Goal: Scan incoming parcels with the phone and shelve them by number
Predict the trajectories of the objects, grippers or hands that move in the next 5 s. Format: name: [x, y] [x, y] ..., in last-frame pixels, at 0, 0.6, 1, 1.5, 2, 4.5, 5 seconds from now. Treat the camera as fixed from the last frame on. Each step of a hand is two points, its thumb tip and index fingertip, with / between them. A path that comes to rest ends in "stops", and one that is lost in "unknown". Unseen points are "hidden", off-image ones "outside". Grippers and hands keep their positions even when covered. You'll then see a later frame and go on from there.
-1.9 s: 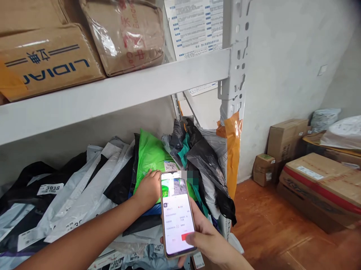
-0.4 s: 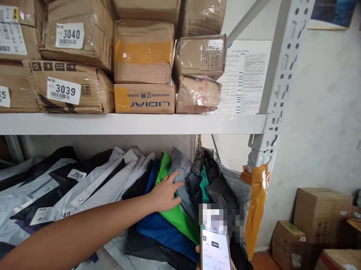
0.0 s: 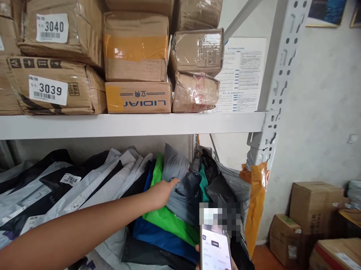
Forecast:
light grey mailer bag: [179, 184] [170, 187] [165, 188] [166, 187] [165, 186] [169, 185] [179, 185]

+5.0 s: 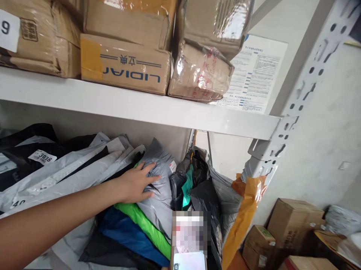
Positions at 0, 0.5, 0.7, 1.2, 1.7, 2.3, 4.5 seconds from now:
smartphone: hidden [189, 259] [190, 256] outside outside outside hidden
light grey mailer bag: [160, 186] [144, 206] stops
dark grey mailer bag: [178, 184] [178, 190] [175, 180] [176, 180] [160, 187] [158, 182] [163, 188]
left hand: [152, 194]/[161, 178] [176, 180]/[175, 178] [161, 192]/[160, 193] [166, 185]/[162, 184] [155, 178]/[148, 179] [155, 178]/[147, 181] [156, 179]/[150, 179]

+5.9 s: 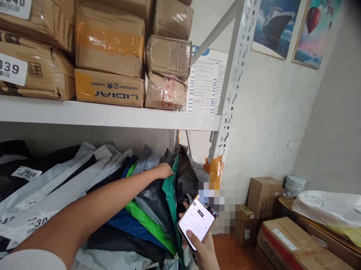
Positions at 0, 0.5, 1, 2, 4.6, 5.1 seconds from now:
smartphone: [197, 222] [182, 223] [162, 225] [162, 229] hidden [203, 229]
teal mailer bag: [171, 191] [158, 193] [160, 180] [160, 180] [178, 252] [178, 252]
large black mailer bag: [187, 178] [187, 178] [187, 178] [187, 178] [185, 172] [168, 185]
left hand: [173, 174]/[167, 177] [160, 169]/[150, 177] [158, 175]/[150, 183] [159, 176]/[152, 183] [187, 178]/[183, 179] [157, 176]/[157, 176]

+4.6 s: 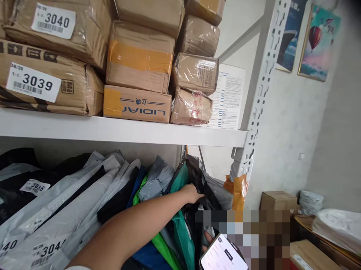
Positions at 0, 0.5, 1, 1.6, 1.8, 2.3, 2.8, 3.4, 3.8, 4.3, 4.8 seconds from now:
smartphone: hidden [231, 264] [212, 263] [191, 262] [193, 267] [186, 234] [190, 215] [188, 218] [189, 217] [194, 216] [190, 223]
large black mailer bag: [201, 189] [186, 205] [172, 213] [164, 213] [161, 213] [158, 219] [159, 223] [159, 221] [159, 220] [161, 220] [154, 226]
left hand: [203, 195]/[198, 196] [172, 193]/[171, 191] [153, 193]/[149, 193] [189, 194]/[190, 188] [191, 201]/[192, 188] [171, 203]/[181, 183] [176, 197]/[180, 183] unknown

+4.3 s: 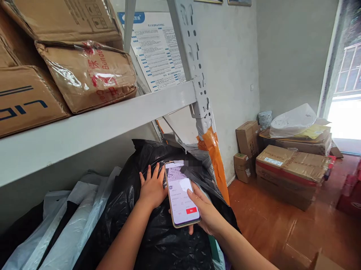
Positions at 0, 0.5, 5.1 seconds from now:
smartphone: [182, 193] [179, 203] [205, 210]
large black mailer bag: [157, 214] [153, 223] [201, 235]
right hand: [185, 189]/[177, 178] [185, 229]/[177, 182] [216, 207]/[184, 185]

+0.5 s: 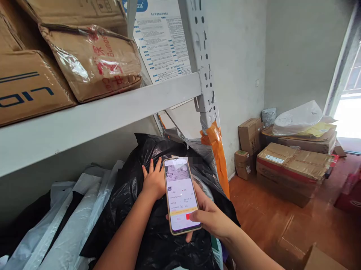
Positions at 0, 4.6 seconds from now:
smartphone: [182, 195] [207, 202]
large black mailer bag: [155, 214] [203, 224]
right hand: [187, 218]/[179, 175] [219, 199]/[187, 178]

